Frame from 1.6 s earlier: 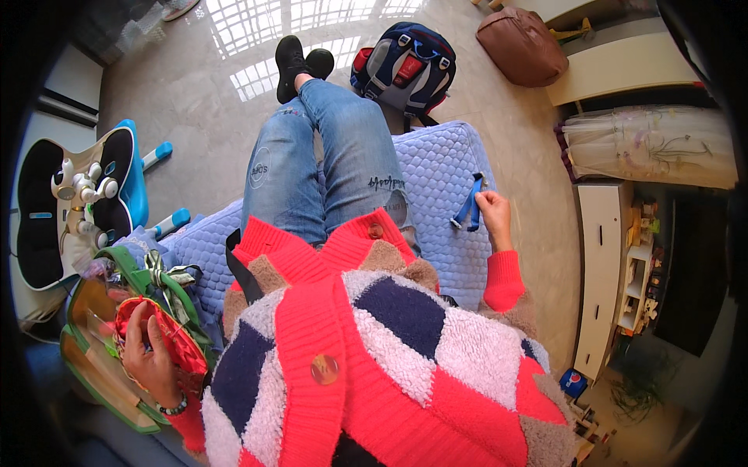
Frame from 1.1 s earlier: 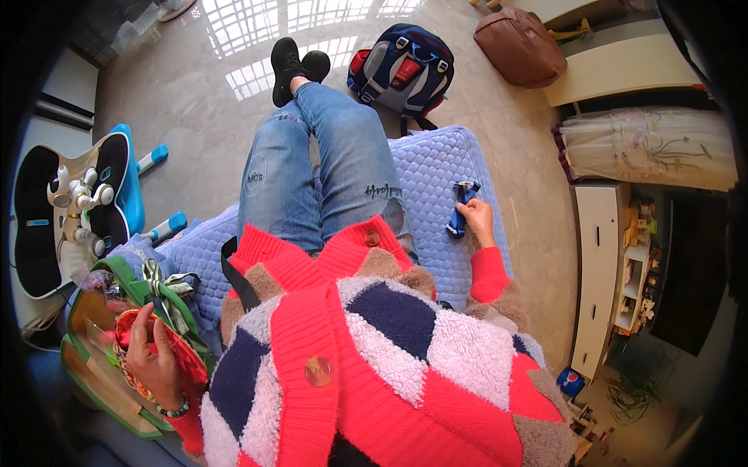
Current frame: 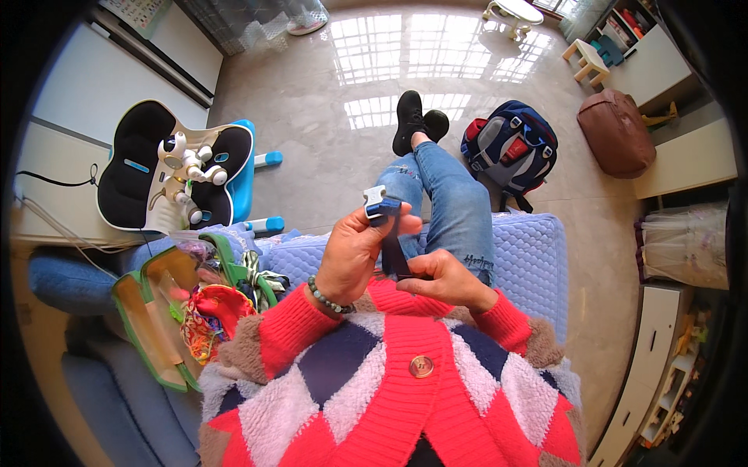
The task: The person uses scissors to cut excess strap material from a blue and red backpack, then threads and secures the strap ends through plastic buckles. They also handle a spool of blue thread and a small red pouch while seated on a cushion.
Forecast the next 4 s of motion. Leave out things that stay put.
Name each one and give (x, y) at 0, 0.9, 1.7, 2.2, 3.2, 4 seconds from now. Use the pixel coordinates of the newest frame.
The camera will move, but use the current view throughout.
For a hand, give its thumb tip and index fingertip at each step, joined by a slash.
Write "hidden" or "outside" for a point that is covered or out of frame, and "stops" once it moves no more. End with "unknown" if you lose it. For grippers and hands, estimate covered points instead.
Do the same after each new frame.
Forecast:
blue strap with grey buckle: (386, 224) (384, 230) (429, 242) (423, 246) (392, 264) (388, 254)
left hand: (386, 214)/(404, 207) (381, 232)/(389, 225) (359, 217)/(362, 209) (363, 253)/(370, 248) (365, 229)/(375, 228) (362, 231)/(373, 226)
right hand: (398, 286)/(411, 288) (436, 251)/(437, 248) (427, 248)/(430, 256) (420, 256)/(420, 261) (399, 282)/(393, 286) (402, 272)/(397, 281)

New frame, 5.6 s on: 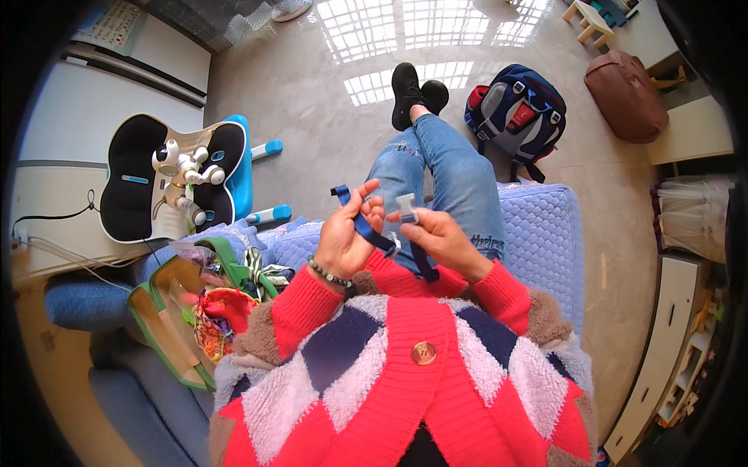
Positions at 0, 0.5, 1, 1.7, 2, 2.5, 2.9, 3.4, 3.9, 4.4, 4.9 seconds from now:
blue strap with grey buckle: (388, 231) (387, 154) (396, 93) (410, 100) (389, 115) (376, 144) (375, 137) (374, 137) (373, 141) (381, 153) (381, 171)
left hand: (349, 189)/(375, 183) (326, 114)/(346, 103) (332, 44)/(360, 41) (365, 84)/(413, 108) (372, 115)/(390, 107) (342, 108)/(359, 114) (343, 106)/(361, 109) (347, 113)/(364, 116) (348, 117)/(366, 120) (356, 128)/(368, 130) (358, 147)/(365, 151)
right hand: (403, 226)/(392, 224) (386, 166)/(375, 169) (414, 88)/(400, 103) (404, 104)/(403, 110) (391, 123)/(388, 114) (380, 172)/(385, 189) (385, 154)/(383, 167) (390, 157)/(386, 174) (390, 164)/(388, 179) (394, 170)/(395, 188) (396, 190)/(403, 210)

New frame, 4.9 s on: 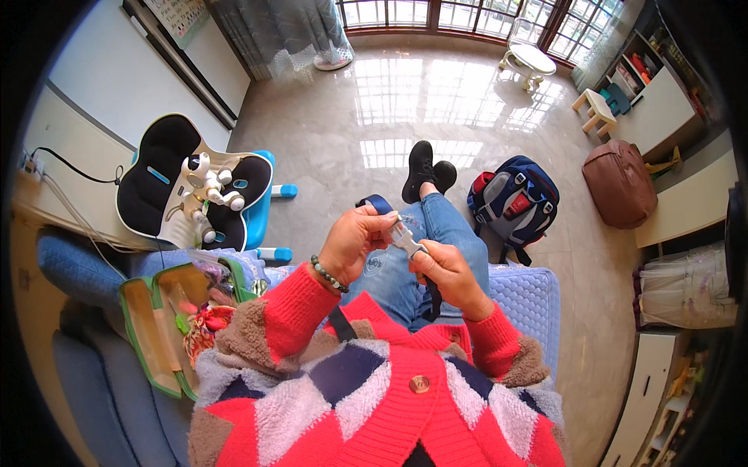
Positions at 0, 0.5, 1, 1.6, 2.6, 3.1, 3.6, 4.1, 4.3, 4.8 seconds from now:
blue strap with grey buckle: (403, 237) (409, 245) (417, 260) (434, 281) (432, 313) (423, 320) (425, 328) (433, 334) (434, 330) (436, 339)
left hand: (387, 214)/(392, 218) (401, 249)/(410, 229) (405, 261)/(408, 245) (413, 278)/(416, 262) (393, 334)/(423, 294) (405, 327)/(411, 312) (407, 338)/(414, 323) (414, 341)/(415, 329) (416, 339)/(419, 322) (412, 358)/(417, 340)
right hand: (414, 254)/(415, 271) (437, 258)/(428, 280) (439, 269)/(435, 295) (446, 285)/(436, 304) (451, 302)/(453, 322) (431, 316)/(433, 333) (434, 327)/(445, 340) (450, 318)/(453, 341) stops

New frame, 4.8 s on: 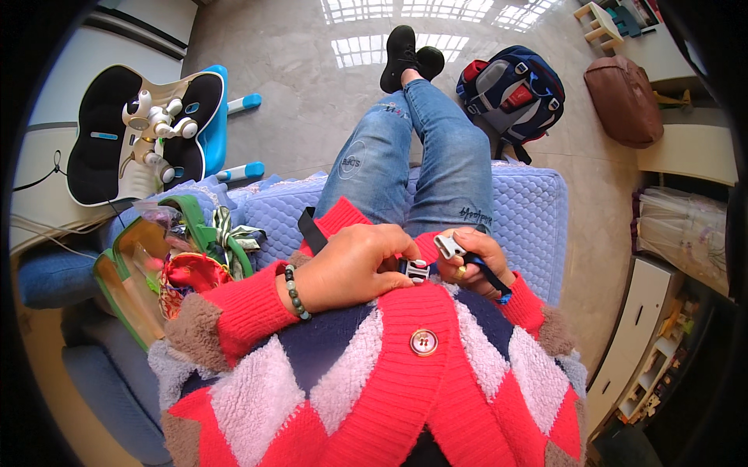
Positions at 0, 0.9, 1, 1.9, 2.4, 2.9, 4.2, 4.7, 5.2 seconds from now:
blue strap with grey buckle: (435, 258) (419, 235) (422, 236) (425, 239) (421, 248) (425, 256) (421, 277) (434, 239) (385, 207)
left hand: (406, 285)/(411, 260) (385, 230)/(408, 230) (385, 240)/(404, 233) (389, 249)/(405, 221) (392, 257)/(407, 232) (397, 267)/(414, 241) (406, 301)/(395, 274) (392, 258)/(403, 254) (360, 212)/(360, 223)
right hand: (456, 231)/(457, 260) (447, 215)/(446, 249) (447, 215)/(445, 248) (441, 236)/(443, 257) (431, 250)/(443, 265) (436, 257)/(443, 275) (434, 288)/(442, 285) (450, 247)/(449, 262) (434, 246)/(441, 255)

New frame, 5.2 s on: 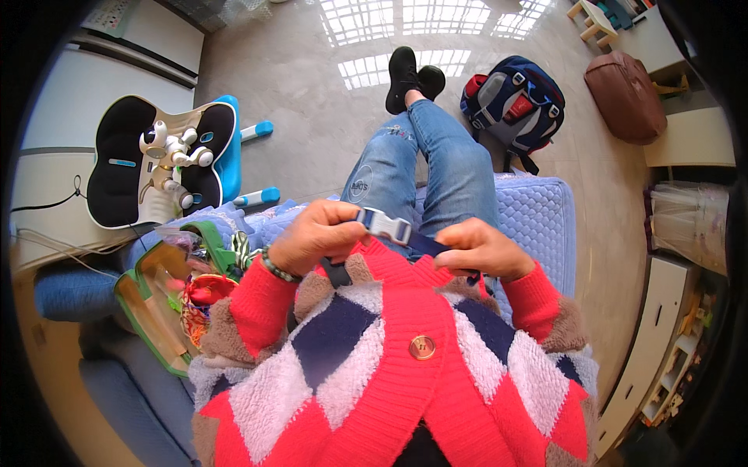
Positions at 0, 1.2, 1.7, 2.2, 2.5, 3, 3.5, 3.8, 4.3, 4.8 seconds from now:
blue strap with grey buckle: (389, 228) (421, 188) (366, 229) (348, 210) (377, 218) (405, 221) (423, 229) (412, 233) (395, 233) (391, 213)
left hand: (366, 233)/(367, 243) (220, 254)/(225, 239) (350, 235)/(374, 216) (352, 210)/(365, 200) (372, 218)/(389, 217) (403, 243)/(420, 232) (399, 262)/(406, 257) (396, 261)/(401, 256) (385, 263)/(394, 240) (359, 189)/(380, 202)
right hand: (438, 262)/(445, 270) (451, 172)/(453, 185) (389, 254)/(384, 256) (506, 214)/(499, 221) (535, 234)/(532, 232) (465, 233)/(450, 246) (448, 216)/(426, 227) (432, 242)/(418, 247) (416, 244)/(405, 244) (417, 214)/(409, 214)

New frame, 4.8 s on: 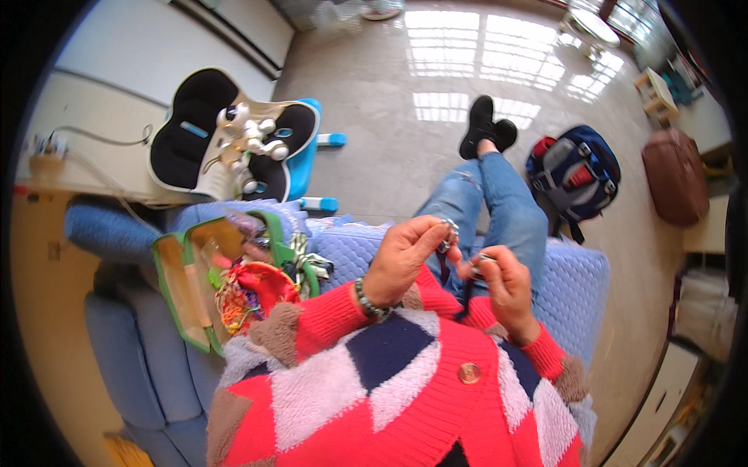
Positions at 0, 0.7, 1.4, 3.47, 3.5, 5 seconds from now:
blue strap with grey buckle: (458, 255) (462, 278) (462, 294) (223, 252) (226, 248) (245, 243)
left hand: (438, 227)/(452, 242) (442, 268)/(448, 280) (449, 291)/(452, 298) (219, 230)/(222, 229) (222, 227)/(225, 226) (209, 287)/(211, 283)
right hand: (479, 260)/(472, 258) (479, 281)/(475, 288) (473, 282)/(475, 287) (517, 241)/(513, 245) (519, 242)/(515, 247) (606, 259)/(606, 263)

